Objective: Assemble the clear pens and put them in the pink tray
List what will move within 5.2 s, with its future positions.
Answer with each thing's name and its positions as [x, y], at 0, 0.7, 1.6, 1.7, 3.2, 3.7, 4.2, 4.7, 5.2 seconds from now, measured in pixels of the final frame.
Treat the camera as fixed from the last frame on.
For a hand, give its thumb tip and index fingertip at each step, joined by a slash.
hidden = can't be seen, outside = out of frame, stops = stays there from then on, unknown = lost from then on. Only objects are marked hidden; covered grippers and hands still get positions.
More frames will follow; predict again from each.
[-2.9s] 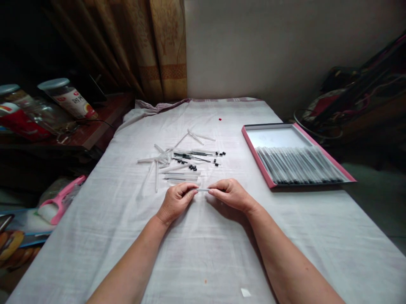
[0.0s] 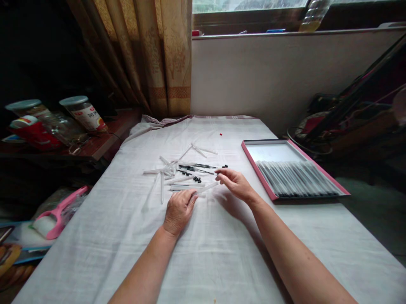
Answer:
clear pen: [207, 188] [198, 185] [197, 186] [197, 186] [201, 187] [203, 186] [203, 188] stops
black pen refill: [204, 165] [207, 166] [226, 172] [225, 173] hidden hidden hidden hidden hidden
black pen end plug: hidden hidden [229, 175] [229, 175] [229, 177] [218, 180] [214, 181] hidden hidden
right hand: [218, 175]/[213, 174] [219, 166]/[219, 168] [245, 163]/[246, 163] [243, 164]/[244, 163] [230, 177]/[228, 176] [220, 183]/[217, 179] [216, 184]/[213, 182] [214, 180]/[220, 194] [214, 183]/[216, 189]

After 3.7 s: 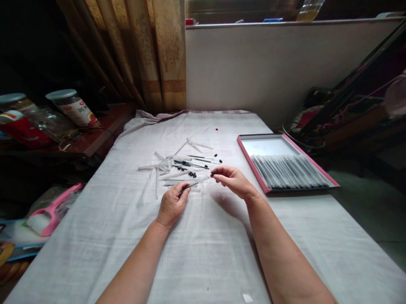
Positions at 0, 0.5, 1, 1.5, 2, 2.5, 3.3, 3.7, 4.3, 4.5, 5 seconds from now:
clear pen: [197, 182] [197, 183] [199, 185] [199, 184] [199, 185] [199, 183] [198, 182] [199, 182] [212, 183] [214, 178] [211, 184]
clear pen cap: hidden hidden hidden hidden hidden hidden hidden hidden hidden [162, 172] [183, 180]
left hand: [189, 190]/[191, 185] [188, 190]/[192, 186] [189, 191]/[193, 187] [189, 191]/[192, 187] [189, 191]/[192, 187] [189, 191]/[192, 187] [189, 190]/[190, 183] [187, 188]/[188, 186] [174, 179]/[176, 178] [163, 174]/[164, 173] [183, 184]/[182, 181]
right hand: [213, 177]/[211, 174] [210, 179]/[207, 177] [208, 175]/[214, 188] [208, 178]/[211, 184] [210, 177]/[212, 185] [210, 179]/[210, 182] [211, 177]/[211, 179] [212, 177]/[212, 179] [217, 187]/[213, 186] [220, 184]/[216, 181] [217, 187]/[213, 186]

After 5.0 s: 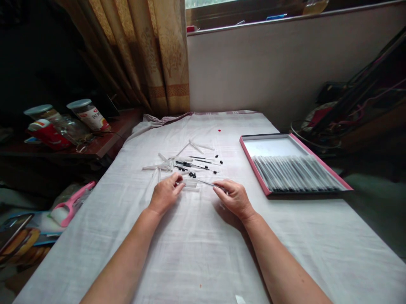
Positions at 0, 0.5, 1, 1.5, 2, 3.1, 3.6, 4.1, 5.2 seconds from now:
clear pen: [208, 183] [203, 191] [200, 195] [200, 194] [277, 167] hidden hidden hidden hidden
black pen refill: hidden [203, 161] [203, 161] [203, 161] [203, 161] [203, 161] [204, 163] [216, 170] [206, 174]
clear pen cap: [181, 179] [189, 189] [192, 194] hidden hidden hidden hidden hidden hidden
left hand: [182, 183]/[181, 180] [190, 191]/[191, 189] [193, 196]/[195, 194] [193, 194]/[195, 191] [192, 192]/[194, 185] [190, 190]/[194, 188] [191, 191]/[195, 188] [177, 157]/[182, 155] [182, 176]/[184, 175]
right hand: [214, 187]/[211, 185] [212, 193]/[209, 191] [208, 197]/[205, 197] [207, 197]/[204, 197] [279, 170]/[279, 169] [217, 165]/[217, 164] [217, 166]/[218, 166] [231, 171]/[230, 170] [227, 171]/[227, 173]

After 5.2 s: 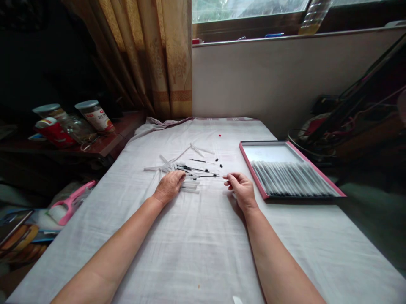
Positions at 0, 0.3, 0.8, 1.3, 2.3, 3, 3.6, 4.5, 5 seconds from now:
clear pen: [188, 176] [199, 182] [196, 182] [199, 185] [206, 192] [205, 191] [205, 190] [205, 190] [204, 186]
black pen end plug: hidden [215, 175] [215, 175] [217, 178] [214, 189] [214, 188] [214, 188] hidden hidden
left hand: [184, 178]/[186, 177] [194, 186]/[197, 182] [192, 189]/[195, 185] [194, 191]/[196, 187] [196, 196]/[202, 192] [197, 195]/[201, 191] [196, 195]/[201, 191] [196, 194]/[199, 188] [191, 189]/[192, 191]
right hand: [228, 174]/[228, 177] [216, 179]/[213, 179] [220, 176]/[216, 172] [217, 179]/[215, 175] [215, 187]/[216, 198] [215, 188]/[214, 192] [216, 188]/[213, 188] [215, 185]/[216, 193] [218, 182]/[219, 190]

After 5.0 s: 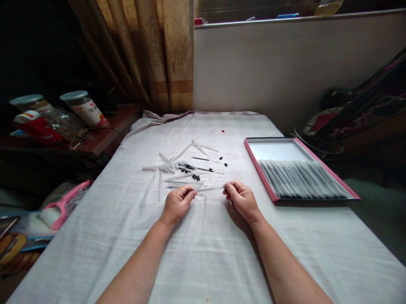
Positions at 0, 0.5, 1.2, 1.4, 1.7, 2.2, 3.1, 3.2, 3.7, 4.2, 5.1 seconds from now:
clear pen: [209, 188] [207, 194] [218, 181] [216, 184] [212, 190] [209, 195] [208, 199] [209, 199] [209, 198] [291, 170] hidden
clear pen cap: hidden hidden hidden [185, 168] [195, 190] [196, 193] [198, 198] hidden hidden hidden hidden
left hand: [195, 192]/[195, 194] [199, 196]/[199, 194] [182, 168]/[181, 168] [185, 171]/[186, 169] [193, 193]/[195, 190] [193, 194]/[196, 192] [198, 199]/[200, 197] [199, 200]/[201, 198] [200, 197]/[202, 197] [199, 194]/[200, 186] [152, 175]/[154, 173]
right hand: [225, 184]/[225, 193] [217, 194]/[215, 190] [225, 188]/[220, 183] [225, 189]/[220, 185] [220, 194]/[216, 193] [219, 197]/[216, 198] [217, 201]/[213, 202] [217, 203]/[213, 206] [214, 200]/[211, 207] [297, 174]/[296, 172] [212, 153]/[214, 145]

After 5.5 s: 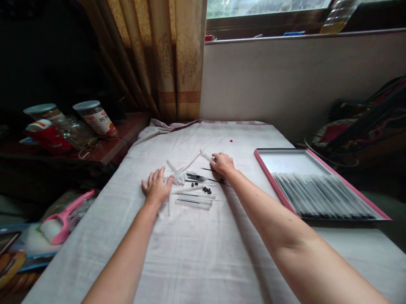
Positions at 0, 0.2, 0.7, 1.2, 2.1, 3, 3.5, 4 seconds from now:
clear pen barrel: hidden hidden hidden hidden [197, 208] [198, 209] [197, 210] [199, 223]
black pen refill: hidden hidden hidden [224, 191] [224, 192] [230, 210] [229, 209] [216, 223]
bunch of clear pen barrels and caps: [176, 177] [177, 178] [190, 199] [193, 205] [193, 202] stops
pair of clear pen tubes: [207, 157] [201, 166] [214, 184] hidden hidden hidden hidden hidden
left hand: [171, 176]/[165, 168] [183, 171]/[181, 165] [203, 203]/[204, 194] [201, 218]/[206, 209] [199, 218]/[203, 216] [183, 205]/[191, 206] [185, 206]/[193, 206] [208, 220]/[218, 215]
right hand: [211, 161]/[211, 157] [209, 171]/[203, 167] [223, 192]/[223, 186] [237, 193]/[235, 190] [241, 199]/[240, 199] [250, 213]/[246, 211] [249, 213]/[245, 211] [227, 224]/[216, 216]

